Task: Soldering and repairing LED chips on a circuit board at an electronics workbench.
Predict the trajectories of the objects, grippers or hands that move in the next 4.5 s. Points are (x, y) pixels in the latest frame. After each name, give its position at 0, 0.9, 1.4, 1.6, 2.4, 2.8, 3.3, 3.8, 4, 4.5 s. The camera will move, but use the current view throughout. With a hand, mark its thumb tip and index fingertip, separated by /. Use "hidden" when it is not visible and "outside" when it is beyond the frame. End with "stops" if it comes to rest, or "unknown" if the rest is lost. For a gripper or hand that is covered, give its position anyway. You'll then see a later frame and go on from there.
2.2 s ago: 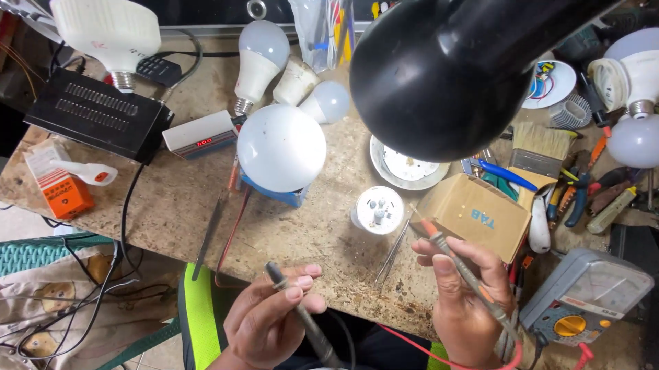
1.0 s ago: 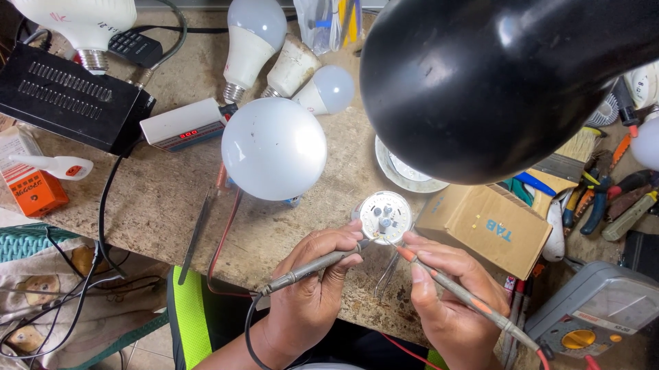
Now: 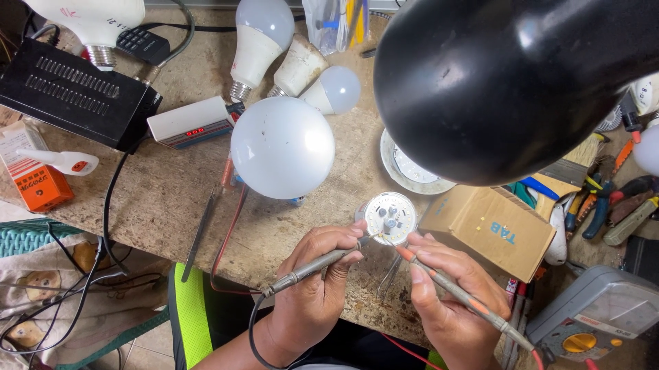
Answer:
grey test probe with black lead: (310, 267) (299, 312) (310, 261) (310, 264) (313, 270) stops
grey and orange test probe with red lead: (456, 291) (487, 346) (454, 298) (453, 293) (450, 292) (449, 292) (449, 292) (448, 291) (446, 291) (443, 289)
left hand: (354, 252)/(356, 243) (339, 296)/(343, 285) (345, 253)/(351, 245) (348, 254)/(352, 243) (351, 255)/(354, 244) stops
right hand: (413, 265)/(414, 256) (452, 317)/(457, 300) (414, 273)/(410, 258) (414, 267)/(413, 256) (412, 265)/(410, 253) (411, 265)/(412, 255) (410, 265)/(410, 255) stops

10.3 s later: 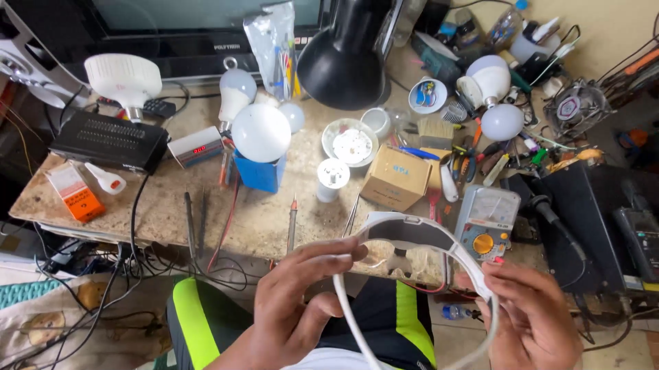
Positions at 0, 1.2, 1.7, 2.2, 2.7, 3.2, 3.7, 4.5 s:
black desk lamp: (344, 64) (351, 67) (354, 66) (364, 68) (378, 70) (383, 67) (390, 66) (390, 78)
white LED light bulb: hidden hidden hidden hidden (366, 120) (367, 122) (385, 114) (388, 118)
white magnifier headset: (414, 234) (640, 189) outside stops
left hand: (333, 300)/(345, 267) (406, 26)/outside (405, 24)/outside outside/(345, 2) outside/(349, 8) outside outside/(341, 6) (369, 20)/(347, 21)
right hand: (488, 299)/(492, 277) outside (525, 203)/(567, 148) (405, 196)/(426, 135) (413, 164)/(424, 133) (374, 112)/(382, 88) (359, 113)/(392, 82) (365, 117)/(386, 90)

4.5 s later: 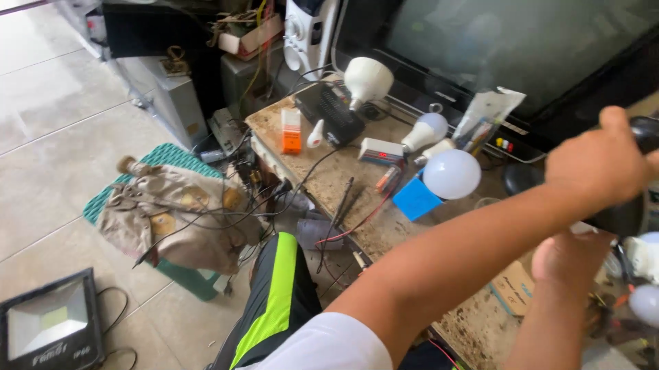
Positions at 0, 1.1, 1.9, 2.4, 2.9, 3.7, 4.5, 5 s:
black desk lamp: (623, 200) (625, 192) (616, 192) (623, 196) (622, 191) (620, 174) (638, 166) (646, 181)
open LED bulb body with circuit board: (484, 238) (484, 238) (484, 238) (484, 238) (484, 238) (502, 244) (643, 228) (638, 213)
white LED light bulb: (584, 228) (572, 219) (595, 272) (536, 356) (575, 352) hidden outside outside
left hand: outside/(613, 138) outside/(617, 129) outside/(611, 127) outside/(624, 137) outside/(624, 140) outside/(599, 111) outside/(619, 119) outside/(617, 120)
right hand: (561, 214)/(595, 205) (584, 218)/(556, 197) (544, 277)/(580, 273) (491, 350)/(542, 364) (508, 330)/(571, 326) (487, 255)/(507, 223) (605, 241)/outside (603, 201)/outside

